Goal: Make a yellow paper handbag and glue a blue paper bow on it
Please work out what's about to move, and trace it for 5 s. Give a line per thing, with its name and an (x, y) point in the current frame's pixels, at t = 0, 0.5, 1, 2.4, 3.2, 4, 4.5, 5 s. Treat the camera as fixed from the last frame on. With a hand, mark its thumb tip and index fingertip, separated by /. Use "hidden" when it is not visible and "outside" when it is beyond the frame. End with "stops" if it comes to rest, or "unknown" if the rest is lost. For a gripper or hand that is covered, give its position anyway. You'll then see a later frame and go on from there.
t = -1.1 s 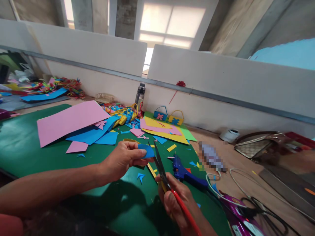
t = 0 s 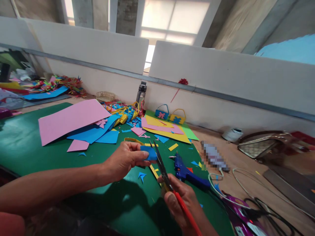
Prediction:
red and yellow handled scissors: (166, 182) (166, 181) (166, 181) (176, 173) (177, 172) (164, 178) (168, 178) (167, 187)
blue paper bow cutout: (149, 153) (149, 153) (149, 153) (158, 178) (157, 179) (154, 186) (151, 160) (150, 158)
left hand: (153, 153)/(149, 153) (154, 152)/(149, 153) (153, 152)/(150, 152) (160, 170)/(154, 180) (153, 184)/(155, 184) (156, 195)/(152, 194) (154, 162)/(149, 167) (152, 160)/(150, 162)
right hand: (164, 187)/(156, 184) (162, 188)/(156, 184) (163, 188)/(156, 184) (162, 181)/(165, 168) (162, 178)/(165, 167) (156, 188)/(156, 174) (174, 190)/(158, 176) (170, 199)/(155, 187)

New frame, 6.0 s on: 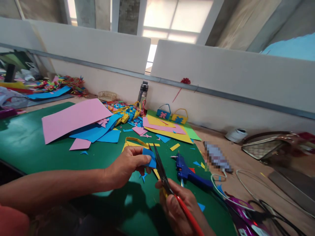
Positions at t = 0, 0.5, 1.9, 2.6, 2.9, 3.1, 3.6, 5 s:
red and yellow handled scissors: (166, 186) (185, 175) (178, 171) (169, 183) (167, 183) (165, 182) stops
blue paper bow cutout: (150, 158) (158, 168) (156, 178) (150, 154) (150, 153) (150, 153) stops
left hand: (153, 159)/(152, 162) (158, 169)/(159, 175) (158, 181)/(156, 187) (155, 154)/(154, 157) (156, 154)/(153, 159) (156, 154)/(154, 158) (155, 155)/(153, 159) (154, 157)/(154, 160)
right hand: (167, 192)/(156, 190) (170, 180)/(170, 167) (164, 176)/(166, 166) (179, 196)/(158, 181) (169, 192)/(154, 181) (164, 189)/(152, 183) (162, 188)/(154, 184) (162, 186)/(154, 184)

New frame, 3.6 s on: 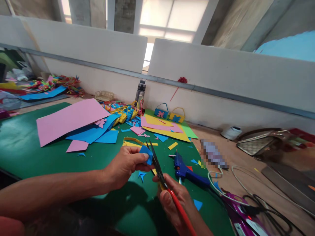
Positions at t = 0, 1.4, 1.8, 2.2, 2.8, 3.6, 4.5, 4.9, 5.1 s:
red and yellow handled scissors: (162, 182) (162, 181) (162, 182) (176, 170) (166, 152) (164, 153) (166, 156) (167, 157) (165, 159)
blue paper bow cutout: (147, 155) (146, 156) (146, 156) (151, 160) (149, 159) (149, 162) (150, 164) stops
left hand: (153, 155)/(152, 159) (152, 157)/(152, 160) (152, 158)/(150, 160) (154, 161)/(147, 170) (155, 161)/(148, 168) (154, 161)/(148, 174) (149, 155)/(145, 167) (151, 159)/(146, 163) (151, 160)/(149, 162)
right hand: (160, 188)/(152, 183) (160, 186)/(153, 184) (160, 187)/(154, 186) (160, 175)/(163, 164) (156, 161)/(157, 150) (154, 161)/(156, 152) (155, 163)/(157, 155) (154, 165)/(157, 156) (153, 167)/(155, 158)

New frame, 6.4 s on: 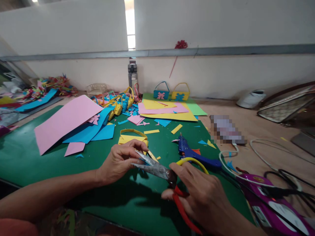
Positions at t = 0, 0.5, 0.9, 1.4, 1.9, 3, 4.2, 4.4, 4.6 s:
red and yellow handled scissors: (170, 176) (169, 177) (169, 178) (168, 177) (169, 177) (169, 176) (161, 164) (158, 165) (164, 166)
blue paper bow cutout: (142, 161) (143, 162) (143, 162) (142, 166) (142, 166) (144, 167) (149, 172) (148, 173) (152, 176)
left hand: (146, 161)/(145, 163) (145, 161)/(145, 164) (144, 161)/(146, 165) (144, 162)/(145, 164) (144, 161)/(144, 166) (144, 161)/(148, 163) (148, 167)/(145, 168) (151, 165)/(147, 160) (152, 170)/(150, 164)
right hand: (164, 189)/(169, 168) (164, 191)/(167, 169) (163, 191)/(166, 168) (163, 190)/(165, 168) (164, 189)/(165, 168) (165, 188)/(165, 168) (147, 180)/(150, 159) (148, 184)/(149, 163) (154, 179)/(154, 160)

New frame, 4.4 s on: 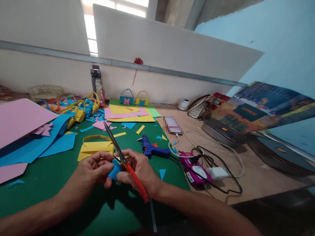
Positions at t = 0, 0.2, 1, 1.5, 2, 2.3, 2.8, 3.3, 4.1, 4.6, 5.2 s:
red and yellow handled scissors: (124, 159) (128, 159) (133, 152) (133, 153) (135, 156) (136, 158) (138, 149) (134, 149) (142, 138) (138, 126) (141, 130)
blue paper bow cutout: (115, 170) (118, 171) (122, 164) (116, 167) (116, 166) (115, 157) (121, 164) (118, 171) (105, 144) (119, 132) (115, 125)
left hand: (117, 161)/(113, 159) (118, 165)/(117, 161) (119, 168)/(123, 161) (117, 162)/(118, 158) (117, 169)/(115, 171) (114, 163)/(113, 161) (120, 173)/(117, 170) (123, 168)/(125, 166) (109, 142)/(108, 143) (119, 132)/(118, 134) (115, 124)/(111, 127)
right hand: (115, 179)/(115, 160) (119, 172)/(119, 156) (122, 165)/(123, 153) (120, 167)/(123, 149) (125, 161)/(126, 144) (123, 164)/(129, 139) (124, 155)/(131, 137) (121, 163)/(127, 142) (129, 145)/(135, 133) (126, 135)/(131, 124) (136, 132)/(136, 130)

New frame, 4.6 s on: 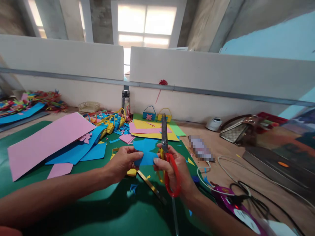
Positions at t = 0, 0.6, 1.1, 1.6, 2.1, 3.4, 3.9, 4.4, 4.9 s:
red and yellow handled scissors: (165, 149) (167, 153) (170, 167) (173, 172) (167, 176) (168, 179) (166, 178) stops
blue paper bow cutout: (146, 152) (141, 144) (139, 138) (138, 138) (140, 143) (141, 147) stops
left hand: (147, 153)/(144, 153) (142, 143)/(138, 145) (138, 138)/(135, 140) (138, 136)/(136, 136) (141, 142)/(136, 143) (142, 146)/(139, 147) stops
right hand: (153, 157)/(157, 146) (164, 156)/(161, 152) (172, 172)/(165, 174) (170, 182)/(166, 183) (162, 191)/(165, 185) (162, 193)/(161, 185) (163, 190)/(163, 187) (164, 189)/(163, 189) (164, 193)/(160, 186)

